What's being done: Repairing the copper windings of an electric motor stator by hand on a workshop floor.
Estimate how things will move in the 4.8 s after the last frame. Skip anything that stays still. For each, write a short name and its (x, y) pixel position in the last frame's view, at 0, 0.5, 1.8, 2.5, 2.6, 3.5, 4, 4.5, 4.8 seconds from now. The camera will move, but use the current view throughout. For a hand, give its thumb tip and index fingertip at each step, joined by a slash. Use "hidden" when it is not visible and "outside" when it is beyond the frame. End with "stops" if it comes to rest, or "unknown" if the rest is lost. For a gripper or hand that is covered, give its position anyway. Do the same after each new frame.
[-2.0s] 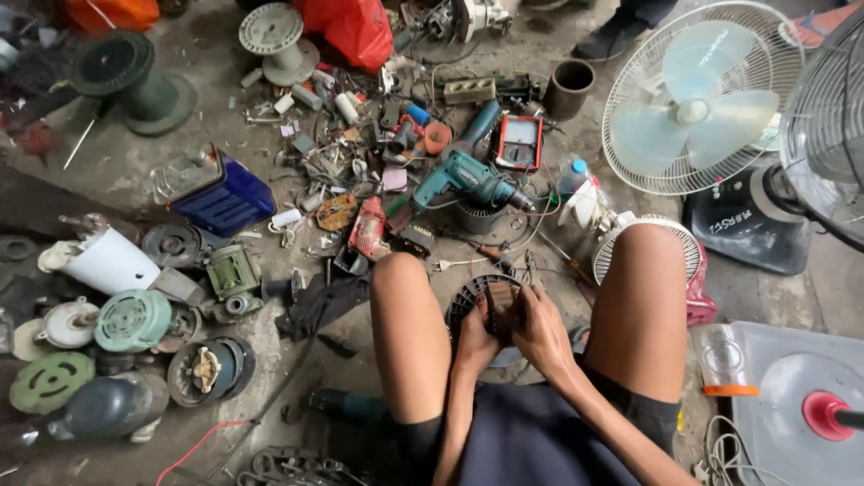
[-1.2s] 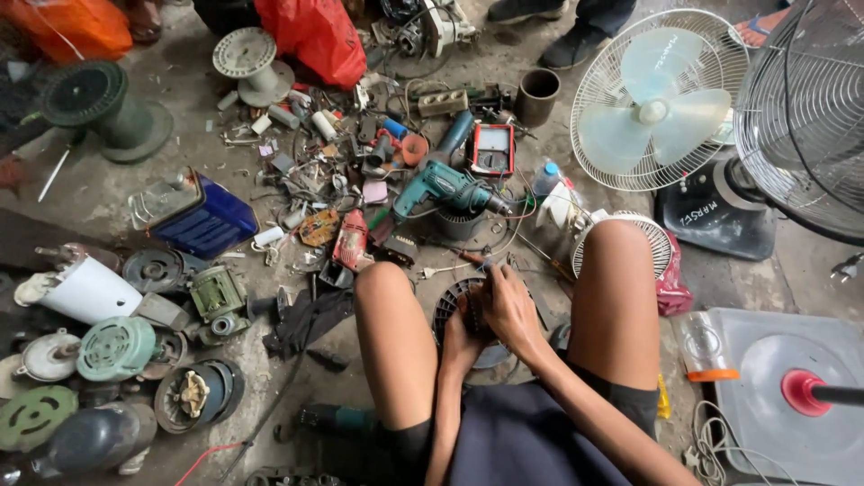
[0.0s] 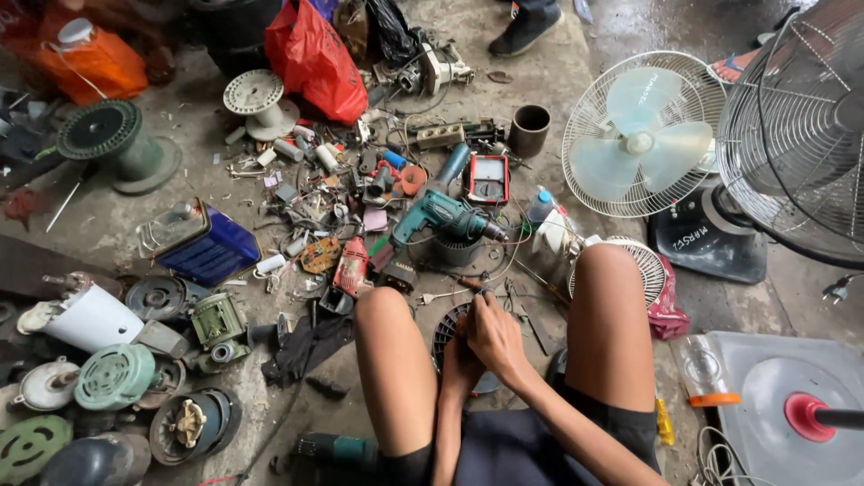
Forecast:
small flat metal scraping tool: (482, 294) (500, 309) (476, 307) (472, 306) (471, 298) (481, 310) (471, 298) (474, 303) (477, 308)
left hand: (496, 361)/(483, 327) (495, 355)/(485, 340) (506, 358)/(473, 337) (506, 366)/(475, 337) (506, 365)/(476, 339) (481, 353)/(479, 335) (478, 349)/(476, 336) (478, 347)/(475, 337) (482, 356)/(480, 348)
right hand: (469, 319)/(477, 303) (484, 338)/(496, 325) (468, 327)/(483, 316) (459, 321)/(478, 311) (454, 318)/(472, 307) (469, 324)/(488, 324) (464, 309)/(479, 303) (464, 317)/(483, 313) (470, 323)/(482, 314)

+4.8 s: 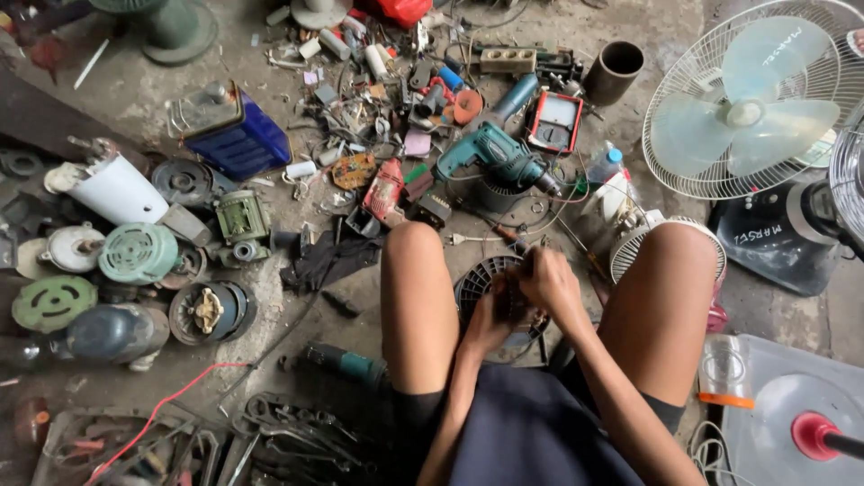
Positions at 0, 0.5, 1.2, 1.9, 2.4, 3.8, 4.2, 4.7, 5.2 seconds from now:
small flat metal scraping tool: (528, 258) (534, 258) (539, 277) (545, 278) (537, 258) (541, 287) (543, 297) (553, 289) (542, 263)
right hand: (517, 271)/(531, 265) (518, 267)/(534, 269) (520, 278)/(538, 280) (533, 297)/(544, 283) (522, 267)/(539, 265) (524, 293)/(543, 294) (526, 293)/(547, 300) (541, 280)/(554, 287) (522, 261)/(546, 266)

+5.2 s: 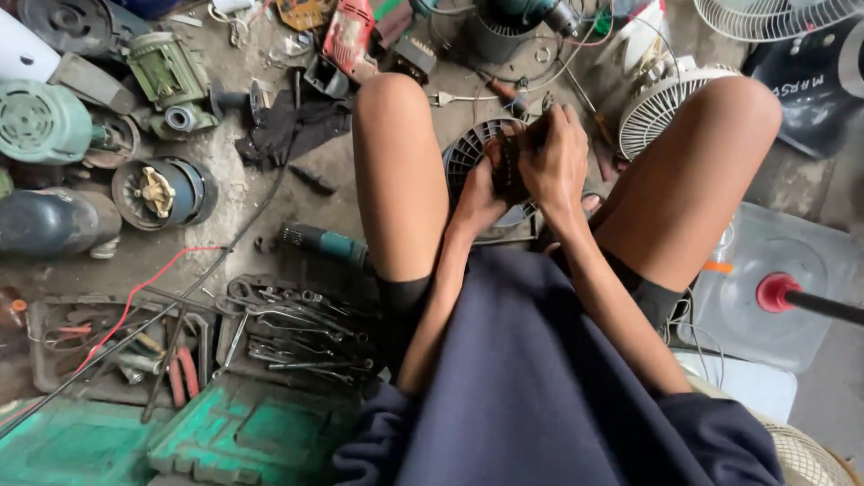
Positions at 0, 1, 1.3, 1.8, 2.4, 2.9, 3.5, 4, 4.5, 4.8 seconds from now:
small flat metal scraping tool: (537, 128) (555, 166) (537, 148) (529, 121) (531, 110) (525, 134) (522, 120) (515, 106) (527, 133) (529, 133)
left hand: (520, 190)/(506, 175) (522, 189)/(504, 177) (519, 186)/(497, 179) (533, 188)/(519, 160) (535, 186)/(521, 151) (535, 175)/(519, 147) (532, 186)/(511, 150) (532, 181)/(513, 144) (539, 192)/(517, 154) (532, 195)/(533, 144)
right hand: (513, 125)/(542, 132) (526, 166)/(556, 177) (513, 142)/(539, 152) (510, 125)/(532, 130) (508, 112)/(528, 118) (505, 141)/(528, 144) (505, 137)/(525, 133) (501, 110)/(527, 112) (513, 145)/(533, 144) (513, 134)/(536, 142)

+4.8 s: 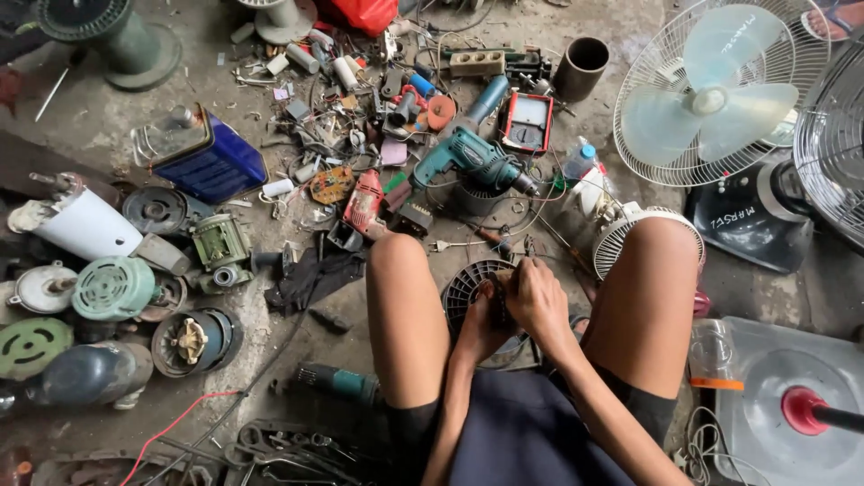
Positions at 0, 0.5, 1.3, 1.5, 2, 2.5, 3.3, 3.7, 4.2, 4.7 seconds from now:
motor stator with copper windings: (501, 300) (505, 295) (504, 293) (503, 294) (503, 301) (494, 304) (494, 291) (497, 305) (494, 306) (491, 314)
small flat metal scraping tool: (516, 275) (512, 255) (528, 271) (528, 272) (542, 274) (533, 286) (517, 289) (522, 294) (521, 310) (507, 282)
left hand: (525, 324)/(518, 284) (537, 314)/(510, 287) (523, 312)/(513, 292) (532, 315)/(515, 292) (519, 313)/(502, 314) (519, 325)/(501, 310) (508, 313)/(496, 296) (512, 319)/(504, 308) (512, 323)/(496, 317) (514, 331)/(501, 309)
right hand: (503, 277)/(523, 282) (503, 259)/(524, 259) (509, 276)/(522, 272) (513, 278)/(521, 273) (526, 276)/(534, 278) (517, 292)/(528, 289) (492, 293)/(516, 296) (498, 292)/(521, 294) (500, 304)/(519, 311) (493, 285)/(511, 286)

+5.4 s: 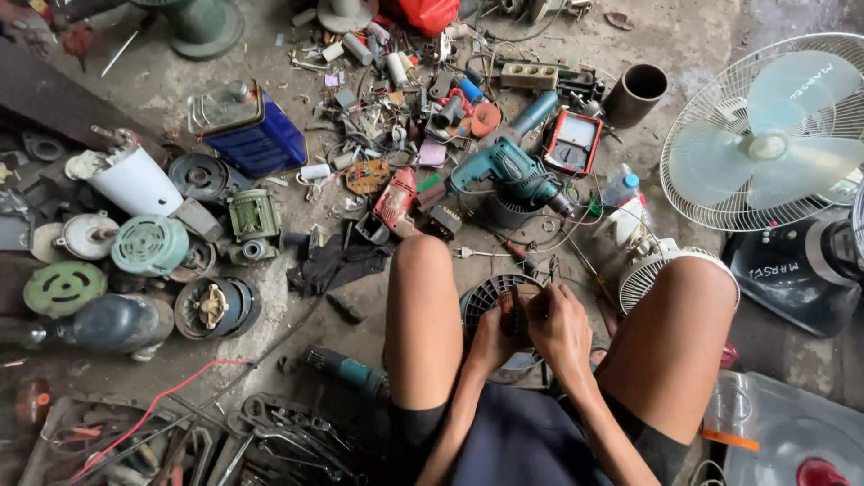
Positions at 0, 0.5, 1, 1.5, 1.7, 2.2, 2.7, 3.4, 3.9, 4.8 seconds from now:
small flat metal scraping tool: (540, 304) (535, 289) (541, 279) (572, 284) (564, 290) (557, 289) (573, 293) (555, 291) (554, 283) (527, 303)
left hand: (536, 325)/(530, 309) (532, 328)/(522, 316) (525, 312)/(520, 316) (556, 327)/(535, 311) (558, 328)/(538, 311) (556, 326)/(539, 309) (559, 328)/(543, 304) (550, 328)/(534, 310) (544, 327)/(530, 310) (487, 304)/(505, 307)
right hand: (521, 299)/(539, 309) (519, 286)/(536, 294) (523, 285)/(540, 286) (559, 292)/(561, 290) (554, 291)/(553, 293) (552, 292)/(550, 291) (555, 291)/(552, 294) (538, 293)/(541, 295) (536, 282)/(540, 286) (531, 333)/(540, 335)

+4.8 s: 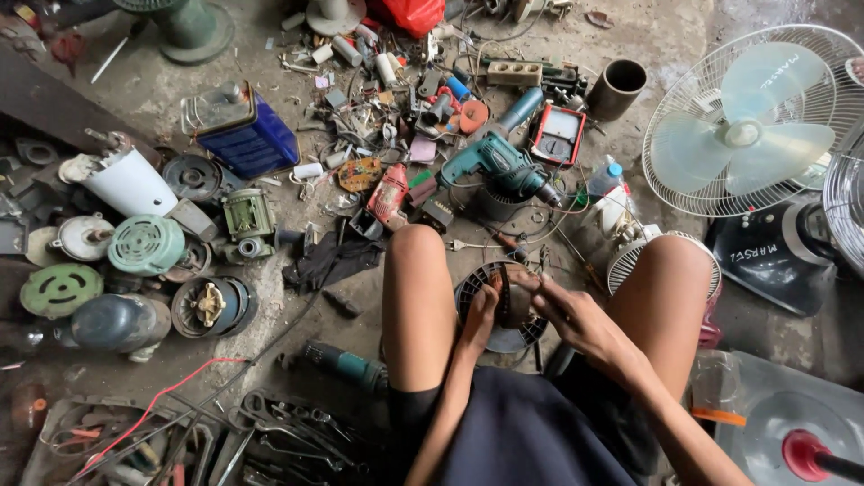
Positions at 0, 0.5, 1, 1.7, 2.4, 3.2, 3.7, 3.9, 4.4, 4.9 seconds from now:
small flat metal scraping tool: (524, 279) (523, 333) (521, 321) (525, 293) (518, 271) (526, 319) (519, 290) (510, 331) (509, 298) (531, 267)
left hand: (485, 290)/(502, 293) (501, 291)/(504, 307) (495, 284)/(507, 289) (490, 268)/(493, 273) (497, 269)/(505, 275) (489, 272)/(506, 295) (483, 272)/(504, 274) (499, 272)/(516, 279) (501, 279)/(509, 298) (500, 274)/(515, 288)
right hand: (528, 307)/(537, 310) (541, 362)/(517, 341) (533, 363)/(529, 350) (529, 336)/(531, 327) (524, 301)/(524, 290) (529, 342)/(534, 341) (528, 352)/(530, 338) (523, 386)/(529, 374) (511, 341)/(525, 361) (530, 289)/(512, 278)

